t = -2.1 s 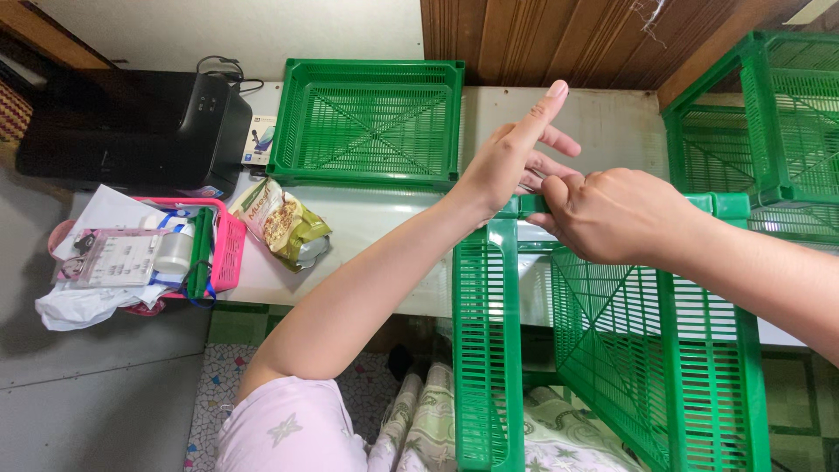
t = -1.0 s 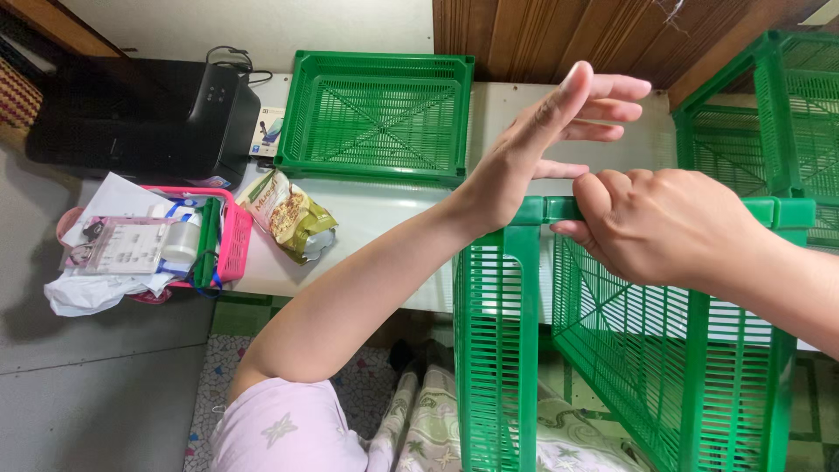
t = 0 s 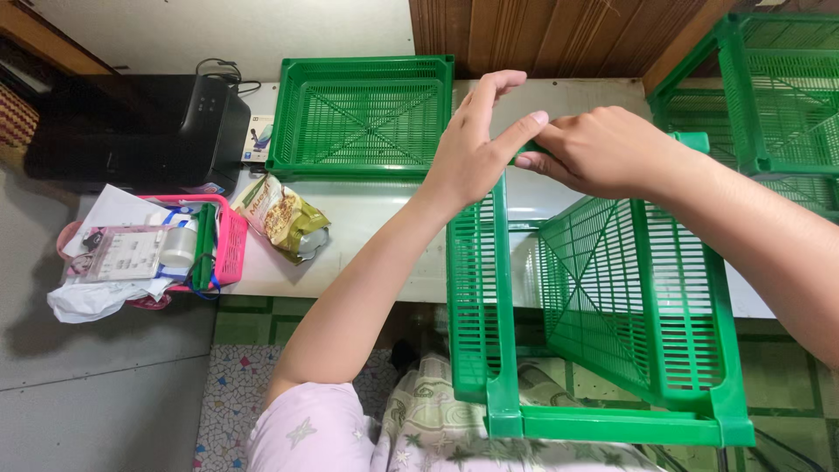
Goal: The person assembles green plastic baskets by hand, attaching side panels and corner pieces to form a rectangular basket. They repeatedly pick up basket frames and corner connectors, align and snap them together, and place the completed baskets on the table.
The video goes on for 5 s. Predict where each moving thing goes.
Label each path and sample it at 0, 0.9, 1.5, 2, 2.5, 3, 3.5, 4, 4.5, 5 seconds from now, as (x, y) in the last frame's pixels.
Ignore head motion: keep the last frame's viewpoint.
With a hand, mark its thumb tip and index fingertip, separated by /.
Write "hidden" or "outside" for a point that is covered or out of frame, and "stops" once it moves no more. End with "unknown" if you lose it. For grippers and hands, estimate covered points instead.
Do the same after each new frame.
green two-tier plastic basket rack: (596, 288) (576, 268) (524, 256) (543, 266) (570, 259) (571, 251) (565, 252) (530, 247) stops
left hand: (536, 118)/(519, 79) (536, 333)/(487, 242) (501, 319)/(455, 247) (409, 279)/(418, 231) (375, 263)/(413, 239) (382, 258)/(417, 243) (398, 254)/(424, 249) (396, 258)/(403, 243) (437, 285)/(405, 241) (548, 312)/(525, 248)
right hand: (527, 164)/(549, 147) (662, 264)/(682, 218) (631, 247)/(627, 197) (538, 253)/(553, 190) (465, 258)/(481, 212) (429, 255)/(455, 206) (416, 263)/(442, 214) (422, 274)/(442, 222) (509, 298)/(534, 240) (584, 325)/(625, 266)

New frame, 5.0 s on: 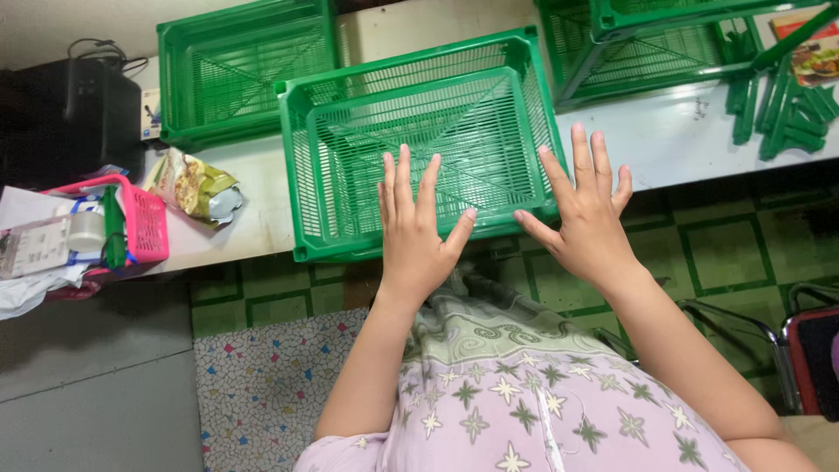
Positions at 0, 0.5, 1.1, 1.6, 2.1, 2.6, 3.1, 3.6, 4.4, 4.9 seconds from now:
long green plastic corner post: (779, 118) (779, 118) (779, 118) (779, 118) (779, 118) (779, 118) (812, 116) outside (724, 87) (572, 127)
left hand: (472, 213)/(434, 155) (555, 223)/(541, 156) (682, 235)/(691, 162) (760, 200)/(748, 152) (758, 177)/(757, 134) (762, 174)/(758, 133) (771, 170)/(764, 129) outside (752, 138)/(731, 113) (576, 187)/(569, 145)
right hand: (518, 221)/(542, 152) (580, 231)/(629, 172) (706, 236)/(777, 197) (821, 202)/outside (790, 160)/(822, 132) (762, 155)/(796, 129) (803, 150)/outside outside (747, 160)/(794, 90) (576, 202)/(579, 139)

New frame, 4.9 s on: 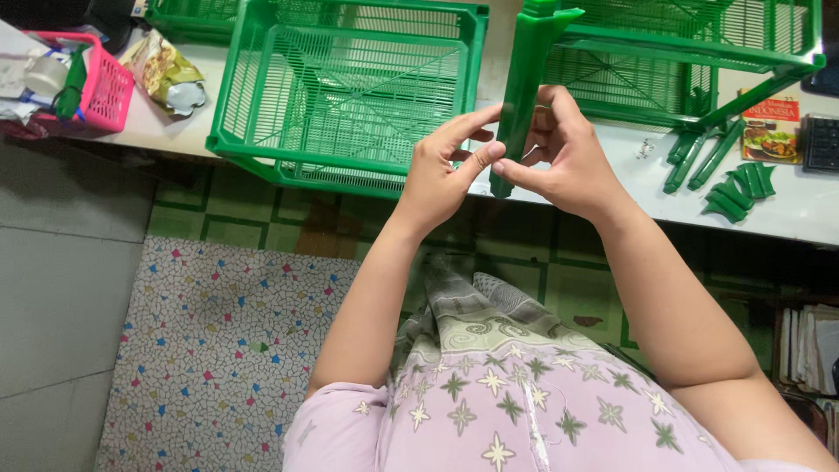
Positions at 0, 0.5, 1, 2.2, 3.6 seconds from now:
green two-tier plastic basket rack: (351, 94) (351, 94) (351, 94) (498, 85) (490, 81)
long green plastic corner post: (522, 98) (451, 74) (390, 57) (376, 77) (354, 121)
left hand: (501, 148)/(505, 105) (360, 142)/(343, 112) (317, 167)/(268, 133) (365, 153)/(363, 139) (373, 155)/(345, 117)
right hand: (499, 163)/(517, 104) (406, 131)/(416, 71) (333, 91)/(340, 95) (306, 84)/(320, 99) (301, 136)/(312, 74)

